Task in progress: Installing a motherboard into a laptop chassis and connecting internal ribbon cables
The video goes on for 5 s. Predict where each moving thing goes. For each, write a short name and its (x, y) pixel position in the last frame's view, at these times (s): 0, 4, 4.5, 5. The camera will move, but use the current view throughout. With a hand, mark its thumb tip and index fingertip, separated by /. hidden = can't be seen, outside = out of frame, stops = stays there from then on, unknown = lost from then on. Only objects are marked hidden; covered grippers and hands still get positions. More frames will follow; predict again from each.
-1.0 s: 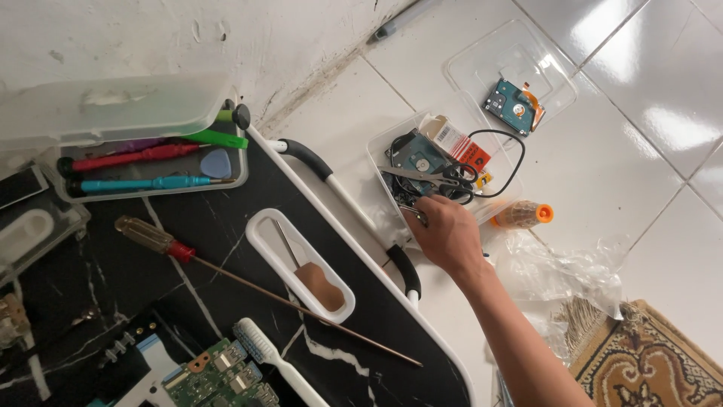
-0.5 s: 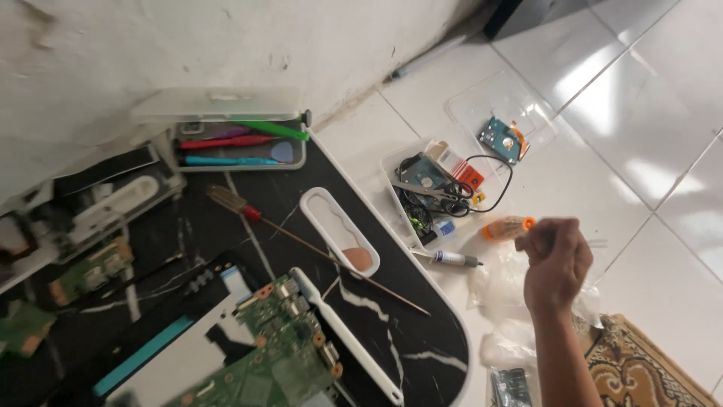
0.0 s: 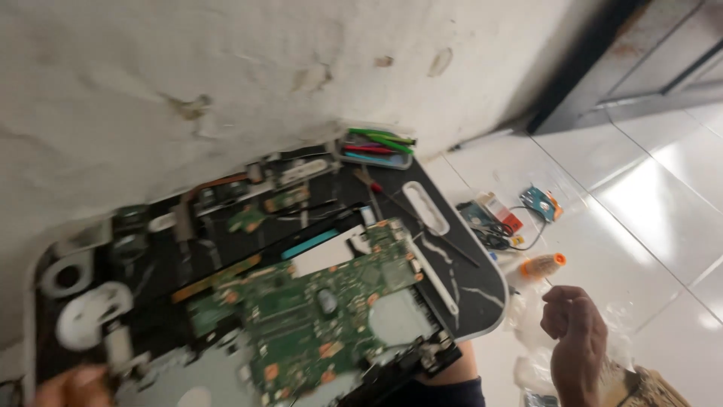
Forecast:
left hand: (108, 366)/(107, 368) (268, 349)/(293, 351) (308, 369)/(327, 366) (236, 397)/(210, 402)

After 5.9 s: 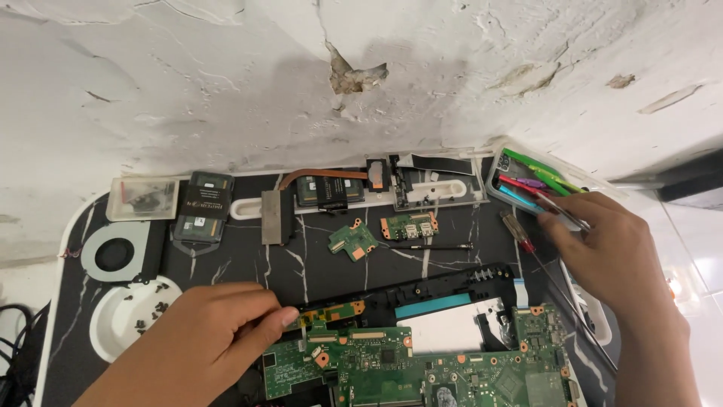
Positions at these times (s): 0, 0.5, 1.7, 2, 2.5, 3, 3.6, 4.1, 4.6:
metal tweezers: (564, 213) (562, 210) (556, 205) (562, 202) (561, 204) (560, 203) hidden hidden outside
left hand: (288, 320)/(266, 344) (285, 326)/(270, 346) (284, 323)/(267, 345) (283, 323)/(266, 345) (276, 331)/(264, 348) (274, 329)/(258, 351) (263, 335)/(248, 353) (273, 379)/(298, 381) (226, 281)/(232, 285)
right hand: (550, 219)/(557, 207) (544, 223)/(554, 199) (543, 216)/(551, 203) (544, 216)/(557, 197) (543, 208)/(552, 205) (542, 202)/(555, 197) (566, 203)/(555, 211) outside/(409, 395) outside

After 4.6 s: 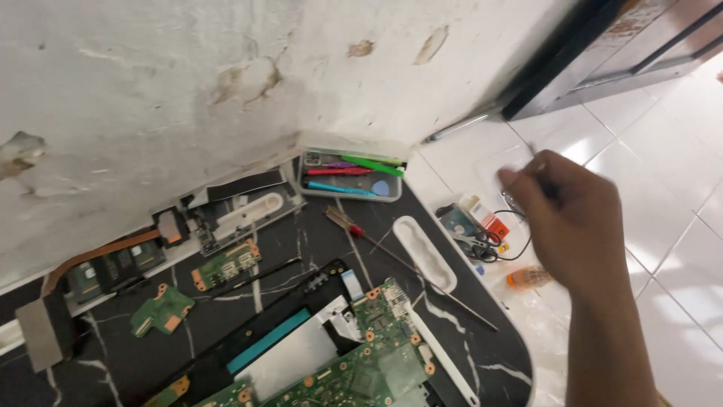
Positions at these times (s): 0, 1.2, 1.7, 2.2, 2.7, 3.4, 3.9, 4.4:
metal tweezers: (542, 175) hidden hidden hidden (174, 405) (177, 366) (146, 379) (150, 378)
thin silver metal pry tool: hidden hidden hidden hidden outside (156, 366) (125, 376) (129, 377)
left hand: (127, 364)/(140, 363) outside outside outside outside outside outside outside
right hand: (504, 183)/(510, 204) (483, 219)/(486, 224) (486, 207)/(493, 217) unknown

